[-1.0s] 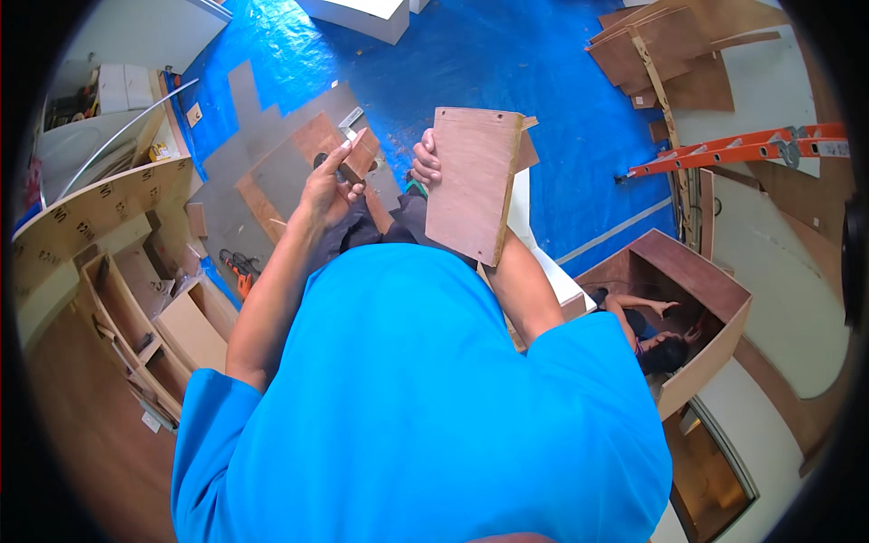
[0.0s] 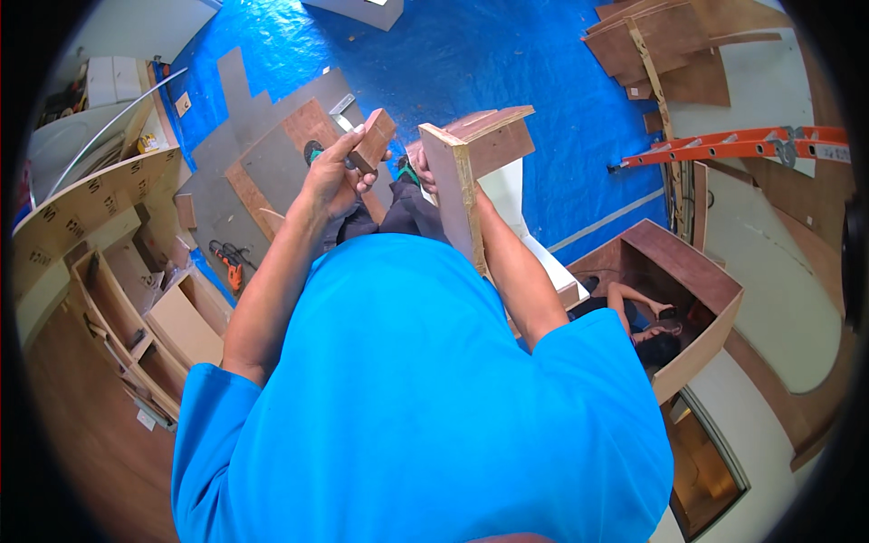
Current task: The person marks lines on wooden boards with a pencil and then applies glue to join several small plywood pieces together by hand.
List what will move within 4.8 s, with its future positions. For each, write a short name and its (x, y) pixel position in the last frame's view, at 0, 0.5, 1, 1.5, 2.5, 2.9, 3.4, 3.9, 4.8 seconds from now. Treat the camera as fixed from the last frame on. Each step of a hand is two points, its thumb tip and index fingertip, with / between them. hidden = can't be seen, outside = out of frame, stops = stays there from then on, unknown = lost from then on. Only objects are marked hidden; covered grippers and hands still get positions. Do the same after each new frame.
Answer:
rectangular plywood panel: (455, 193) (453, 201) (445, 207) (435, 186) (421, 191) (421, 196) stops
small wooden block: (372, 140) (384, 122) (408, 132) (370, 162) (388, 188) hidden hidden hidden hidden
left hand: (358, 125)/(376, 130) (368, 115)/(391, 113) (400, 126)/(419, 119) (369, 143)/(375, 143) (392, 180)/(393, 176) (404, 159)/(401, 168) (408, 157)/(405, 170) (405, 160)/(404, 165) (411, 151)/(406, 152)
right hand: (446, 133)/(418, 165) (441, 136)/(414, 171) (438, 162)/(413, 164) (440, 205)/(438, 168) (421, 211)/(417, 173) (422, 217)/(414, 178) (424, 223)/(417, 182) stops

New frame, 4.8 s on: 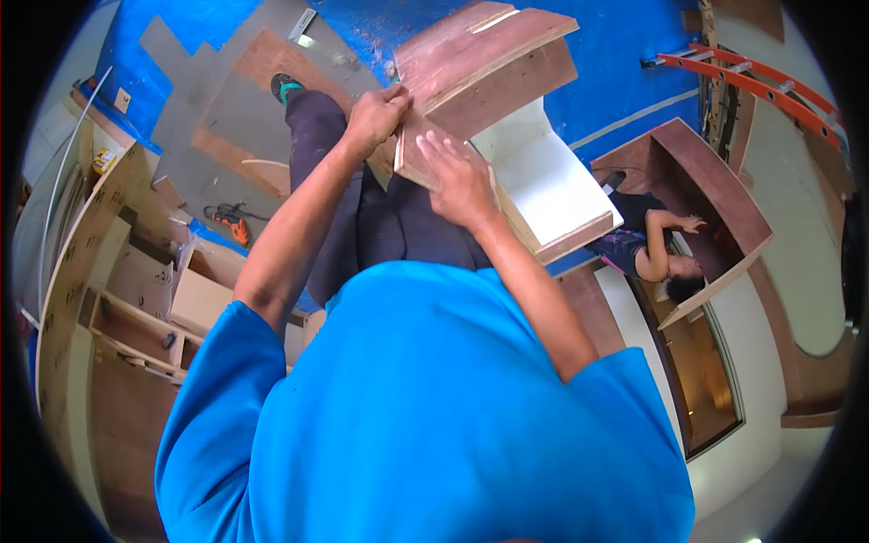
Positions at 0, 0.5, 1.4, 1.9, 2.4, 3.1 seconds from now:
left hand: (406, 91)/(400, 86) (407, 106)/(402, 100) (400, 109)/(399, 101) (402, 132)/(401, 119) (407, 143)/(401, 130) (407, 96)/(403, 89)

